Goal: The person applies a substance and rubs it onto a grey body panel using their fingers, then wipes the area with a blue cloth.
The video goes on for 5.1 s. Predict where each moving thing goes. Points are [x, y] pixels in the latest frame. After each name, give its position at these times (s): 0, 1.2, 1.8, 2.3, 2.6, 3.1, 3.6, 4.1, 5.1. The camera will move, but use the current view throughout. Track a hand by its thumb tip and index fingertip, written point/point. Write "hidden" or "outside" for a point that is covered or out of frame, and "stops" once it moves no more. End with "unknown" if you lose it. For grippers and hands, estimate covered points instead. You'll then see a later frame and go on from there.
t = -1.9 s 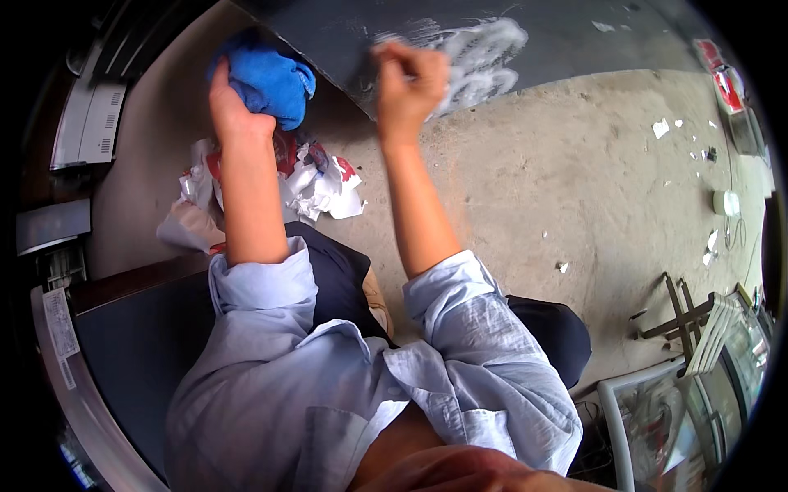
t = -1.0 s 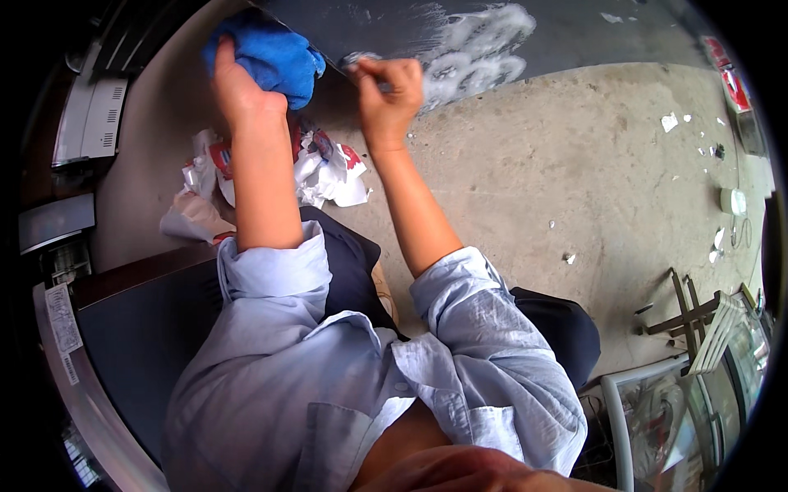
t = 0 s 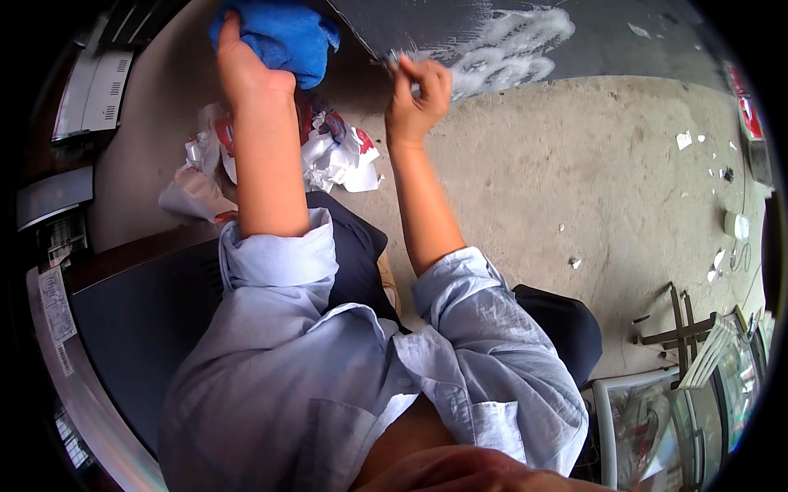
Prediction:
blue cloth: [287, 38] [296, 39] [293, 43] [291, 46] [291, 45] [276, 46] [293, 40] [308, 38] [314, 38]
small steel wool scrubber: [394, 59] [410, 81] [405, 68] [402, 81] [401, 83] [375, 43] [398, 45] [454, 28] [464, 27]
left hand: [228, 14]/[248, 6] [230, 11]/outside [225, 14]/outside [225, 16]/[259, 4] [223, 15]/[257, 3] [209, 22]/[244, 9] [236, 7]/[255, 2] outside outside
right hand: [393, 69]/[401, 67] [411, 84]/[418, 81] [403, 70]/[412, 71] [400, 84]/[409, 86] [399, 84]/[408, 85] [381, 56]/[390, 55] [403, 51]/[411, 51] [450, 33]/[459, 35] [459, 28]/[469, 30]

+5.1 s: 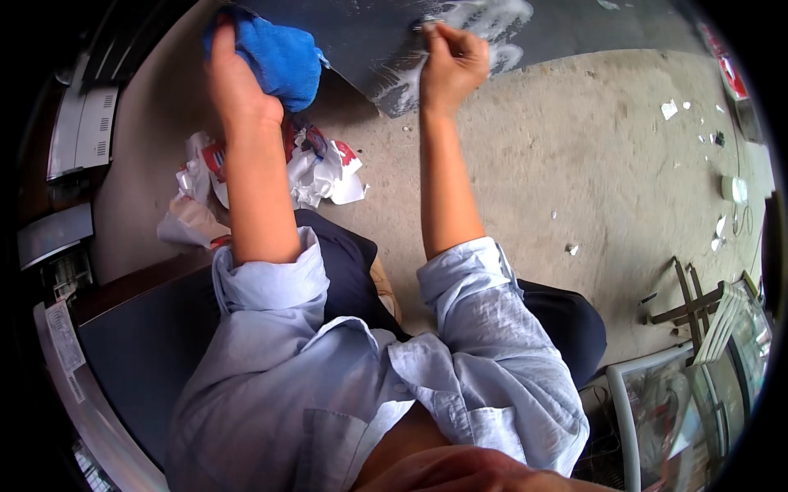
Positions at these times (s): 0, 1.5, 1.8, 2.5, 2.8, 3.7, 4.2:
small steel wool scrubber: [425, 26] [419, 2] outside [437, 11] [348, 44] [337, 26] [361, 56]
left hand: [221, 21]/[240, 11] [221, 24]/[240, 15] [222, 21]/[236, 17] [223, 13]/[224, 17] [224, 11]/[219, 15] [230, 11]/[223, 15] [232, 9]/[222, 11]
right hand: [420, 27]/[429, 28] [421, 8]/[429, 10] outside/[419, 0] [424, 21]/[434, 20] [362, 46]/[366, 48] [342, 33]/[352, 35] [365, 57]/[370, 59]

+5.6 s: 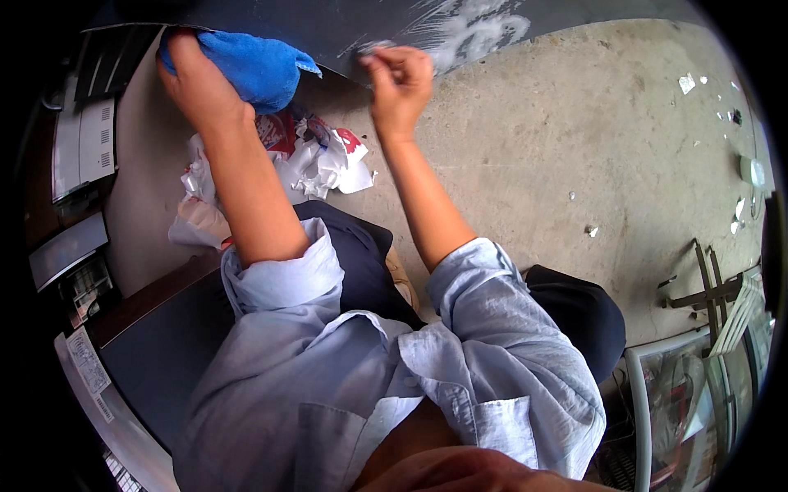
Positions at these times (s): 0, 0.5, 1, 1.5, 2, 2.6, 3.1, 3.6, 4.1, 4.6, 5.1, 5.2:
small steel wool scrubber: [371, 52] [418, 14] [413, 11] [340, 29] [380, 2] outside outside outside [413, 56] [375, 52] [434, 42] [417, 42]
left hand: [179, 25]/[190, 10] [179, 26]/[190, 15] [178, 32]/[192, 19] [179, 27]/[193, 17] [183, 24]/[184, 23] [185, 21]/[187, 24] [185, 23]/[188, 23] [185, 25]/[181, 27] [193, 18]/[189, 20] stops
right hand: [376, 55]/[382, 53] [418, 20]/[420, 17] [406, 24]/[409, 17] [346, 39]/[351, 34] [389, 9]/[398, 3] outside outside [407, 8]/[415, 3] [411, 56]/[418, 55] [385, 53]/[394, 51] [425, 38]/[433, 37] [417, 38]/[426, 36]

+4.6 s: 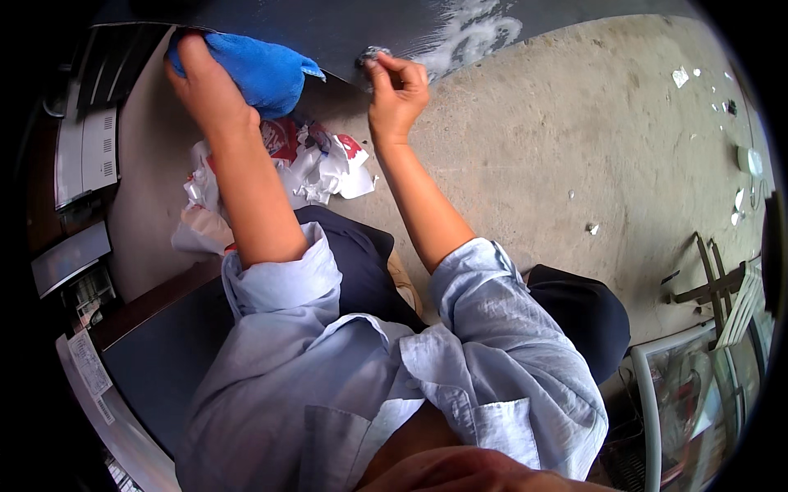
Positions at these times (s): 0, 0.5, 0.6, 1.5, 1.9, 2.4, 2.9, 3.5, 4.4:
small steel wool scrubber: [373, 57] [431, 46] [414, 46] [339, 50] [369, 66] [379, 74] [384, 82] [364, 75] [383, 91]
left hand: [188, 33]/[190, 30] [190, 31]/[194, 24] [189, 32]/[194, 25] [190, 29]/[184, 28] [188, 32]/[192, 25] [186, 31]/[196, 18] [192, 26]/[203, 15] [197, 25]/[209, 11] [200, 21]/[212, 8]
right hand: [384, 57]/[392, 56] [422, 43]/[430, 41] [414, 43]/[423, 40] [354, 49]/[363, 47] [368, 67]/[382, 62] [374, 77]/[384, 76] [380, 84]/[387, 85] [364, 82]/[371, 79] [380, 91]/[385, 89]

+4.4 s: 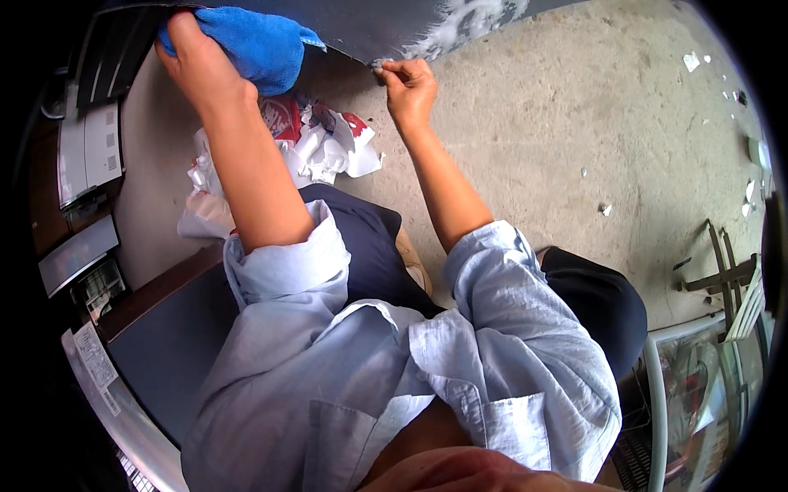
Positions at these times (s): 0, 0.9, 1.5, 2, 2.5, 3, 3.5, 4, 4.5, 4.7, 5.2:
small steel wool scrubber: [380, 68] [353, 54] [381, 67] [361, 60] [370, 69] [389, 61] [435, 32] outside outside outside outside
left hand: [182, 11]/outside [171, 24]/[180, 10] [176, 12]/outside [171, 18]/[185, 2] [173, 17]/[184, 0] [172, 16]/[184, 1] [170, 20]/[185, 5] [173, 18]/[183, 8] [169, 27]/[183, 15] stops
right hand: [378, 68]/[382, 66] [352, 58]/[360, 55] [376, 65]/[383, 65] [366, 65]/[372, 63] [369, 72]/[376, 69] [381, 54]/[388, 52] [439, 27]/[444, 27] outside outside outside outside

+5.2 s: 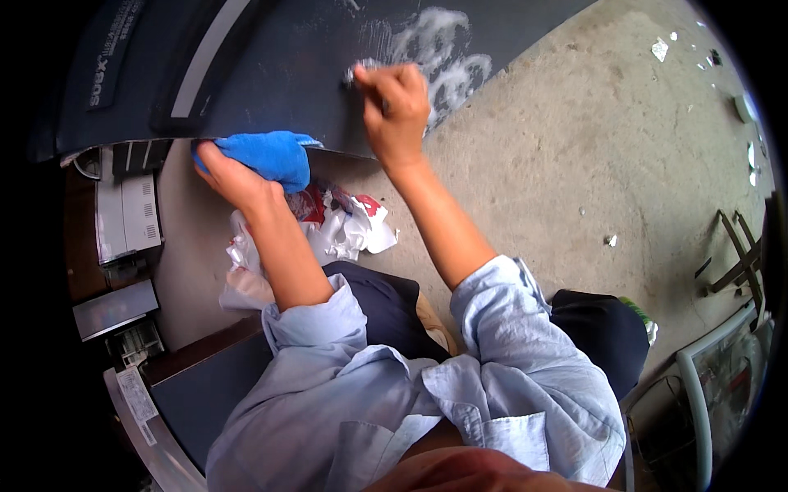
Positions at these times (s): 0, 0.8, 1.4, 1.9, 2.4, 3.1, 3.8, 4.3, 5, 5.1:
blue cloth: [271, 157] [271, 158] [270, 157] [279, 149] [282, 142] [277, 151] stops
small steel wool scrubber: [358, 73] [367, 61] [394, 16] [411, 21] [415, 19] [378, 36] [371, 45] [405, 22] [415, 16] [400, 25]
right hand: [361, 81]/[363, 78] [375, 68]/[375, 64] [393, 25]/[399, 18] [413, 18]/[423, 18] [407, 26]/[421, 19] [382, 38]/[390, 34] [383, 42]/[390, 40] [405, 26]/[413, 23] [406, 24]/[413, 21] [396, 30]/[404, 27]

